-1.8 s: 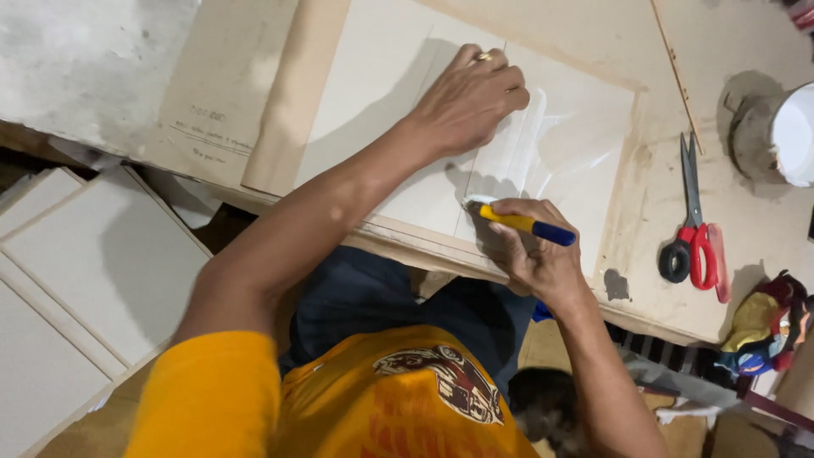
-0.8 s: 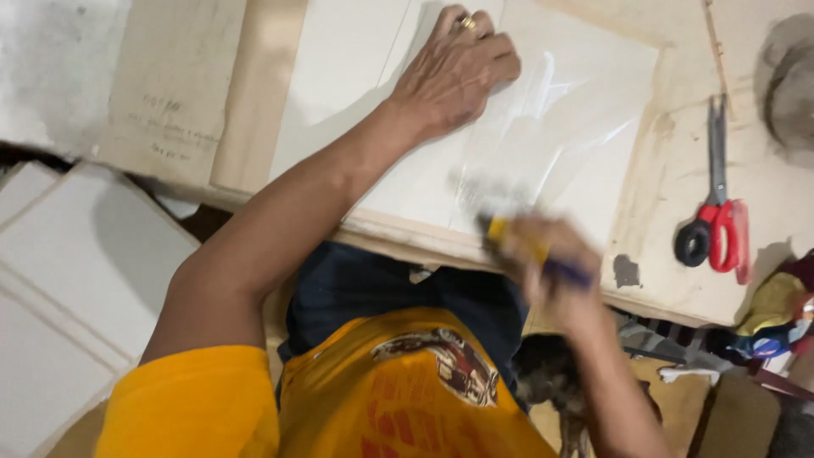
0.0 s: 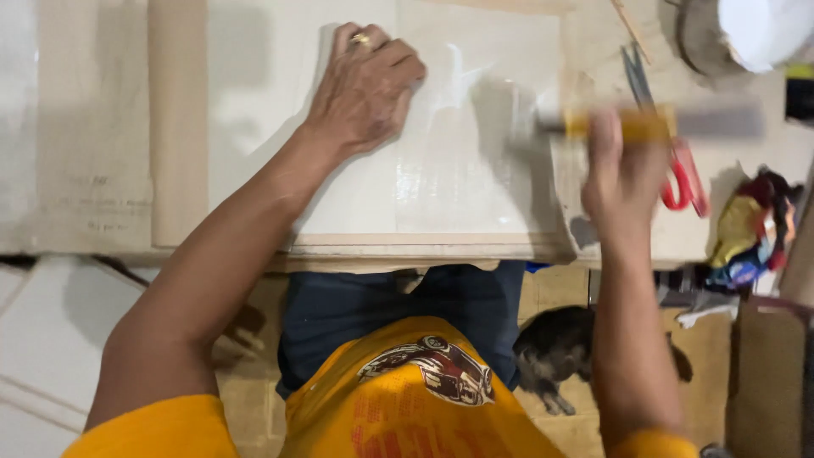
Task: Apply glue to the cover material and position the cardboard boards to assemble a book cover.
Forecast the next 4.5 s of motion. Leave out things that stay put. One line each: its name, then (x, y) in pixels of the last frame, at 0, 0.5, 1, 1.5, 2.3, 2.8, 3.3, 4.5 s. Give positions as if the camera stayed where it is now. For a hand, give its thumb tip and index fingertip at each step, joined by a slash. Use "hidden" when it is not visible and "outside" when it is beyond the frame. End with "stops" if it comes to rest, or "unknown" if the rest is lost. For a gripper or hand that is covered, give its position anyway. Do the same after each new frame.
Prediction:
yellow and blue glue brush: (636, 125) (559, 199) (572, 117) (533, 210) outside outside outside (649, 251)
left hand: (396, 79)/(409, 84) (415, 147)/(409, 93) (418, 158)/(406, 87) (422, 164)/(410, 75) (412, 159)/(414, 81) (415, 160)/(414, 89) (415, 156)/(412, 91) (421, 164)/(410, 76)
right hand: (603, 120)/(587, 138) (524, 194)/(523, 198) (552, 118)/(542, 118) (520, 203)/(520, 201) outside outside outside (604, 247)/(606, 234)

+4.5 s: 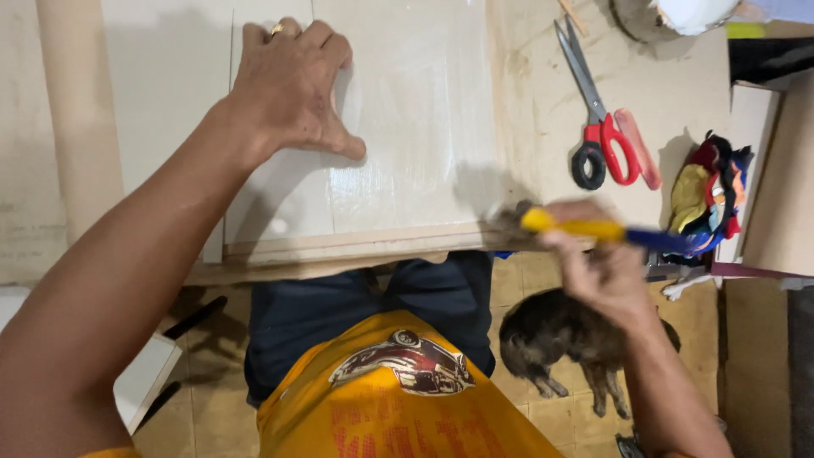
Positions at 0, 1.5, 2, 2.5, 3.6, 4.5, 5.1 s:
yellow and blue glue brush: (591, 230) (555, 200) (528, 157) (383, 147) (261, 154) (525, 121) (407, 102)
narrow cardboard spine strip: (216, 229) (216, 229) (216, 229) (168, 158) (146, 142) outside (242, 168)
left hand: (359, 159)/(340, 67) (361, 153)/(348, 59) (347, 163)/(350, 103) (236, 252)/(218, 245) (221, 255)/(200, 249) outside (278, 215)/(273, 199)
right hand: (548, 230)/(550, 217) (513, 206)/(523, 192) (485, 173)/(500, 151) (353, 168)/(355, 145) (273, 154)/(261, 173) (529, 125)/(515, 119) (375, 132)/(386, 99)

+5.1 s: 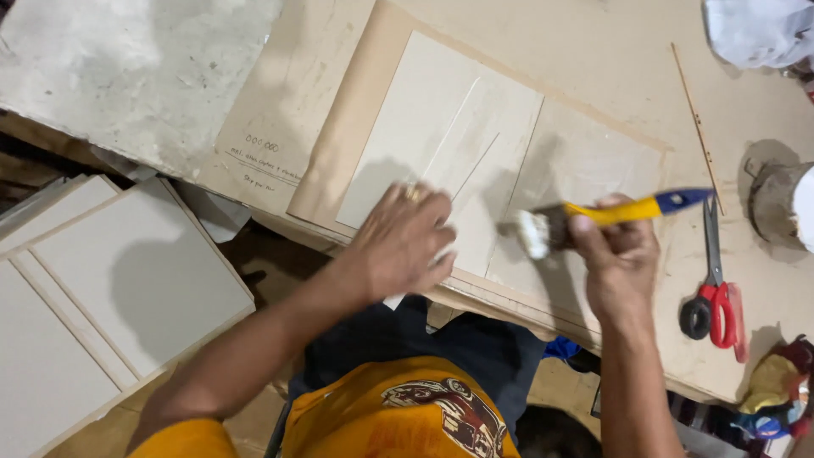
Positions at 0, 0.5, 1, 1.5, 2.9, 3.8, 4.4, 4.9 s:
yellow and blue glue brush: (613, 216) (561, 88) (583, 79) outside (608, 213) (413, 27) (445, 1) (485, 28)
narrow cardboard spine strip: (455, 204) (460, 181) (466, 182) (469, 189) (253, 102) stops
left hand: (451, 248)/(444, 232) (438, 263)/(431, 251) (448, 251)/(432, 246) (445, 242)/(452, 207) (426, 298)/(422, 259) (398, 242)/(404, 251) (395, 240)/(399, 251) (401, 245)/(408, 251)
right hand: (571, 224)/(594, 205) (529, 105)/(548, 90) (556, 98)/(571, 92) outside (569, 219)/(591, 204) (400, 58)/(422, 70) (433, 26)/(434, 20) (473, 51)/(473, 44)

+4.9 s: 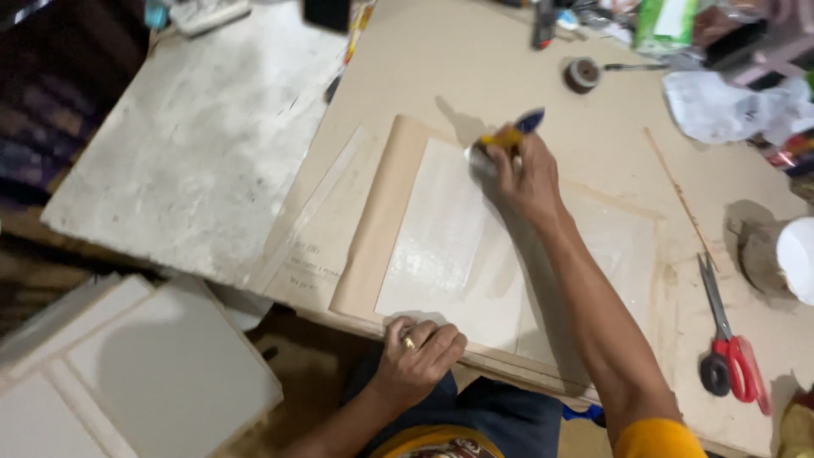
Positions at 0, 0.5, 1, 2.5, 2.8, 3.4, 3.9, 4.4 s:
yellow and blue glue brush: (505, 139) (535, 170) (563, 173) (533, 235) (515, 374) (518, 291) (503, 341) (522, 244)
left hand: (451, 333)/(457, 337) (452, 333)/(462, 337) (448, 333)/(467, 335) (447, 326)/(465, 326) (456, 350)/(472, 306) (449, 192)/(465, 196) (451, 191)/(465, 204) (465, 184)/(460, 195)
right hand: (497, 157)/(495, 150) (532, 190)/(530, 182) (554, 183)/(560, 170) (524, 245)/(524, 233) (506, 382)/(495, 357) (502, 305)/(498, 296) (495, 333)/(490, 336) (494, 270)/(490, 256)

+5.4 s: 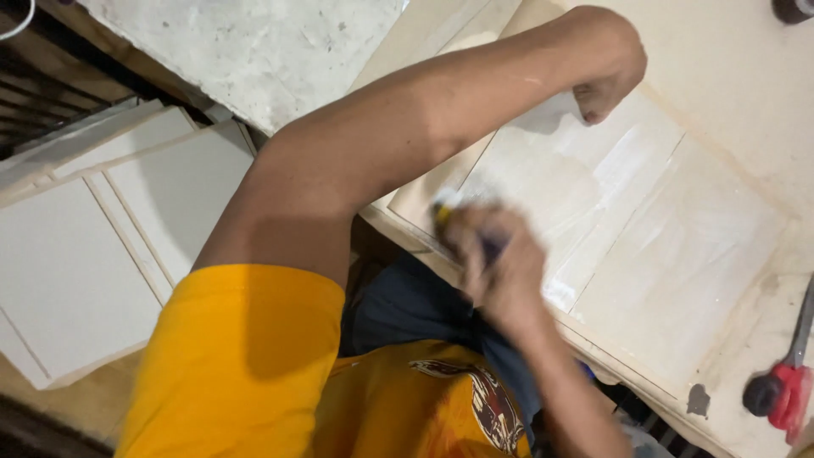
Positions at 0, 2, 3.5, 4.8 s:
yellow and blue glue brush: (464, 229) (670, 274) outside outside
right hand: (473, 225)/(467, 219) (644, 276)/(640, 261) (756, 351)/(775, 345) outside

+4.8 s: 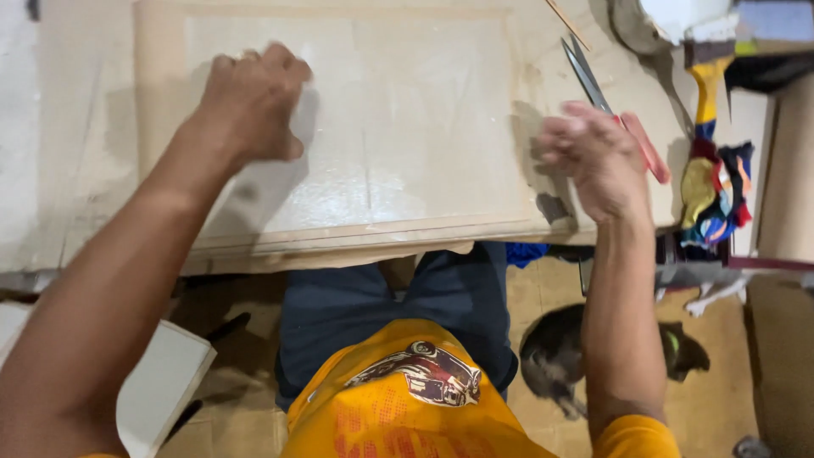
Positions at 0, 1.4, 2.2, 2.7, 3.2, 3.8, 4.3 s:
white cardboard cover board: (441, 117) (498, 142) (447, 128) (452, 117) (448, 119) (450, 119) (435, 133)
left hand: (306, 155)/(302, 83) (345, 194)/(352, 127) (352, 194)/(364, 117) (345, 192)/(361, 124) (343, 189)/(360, 121) (356, 188)/(367, 109) (345, 190)/(361, 111)
right hand: (565, 124)/(572, 125) (574, 128)/(594, 91) (522, 118)/(521, 104) (522, 110)/(522, 100) (518, 110)/(519, 100) (526, 109)/(521, 105) (497, 123)/(507, 110)

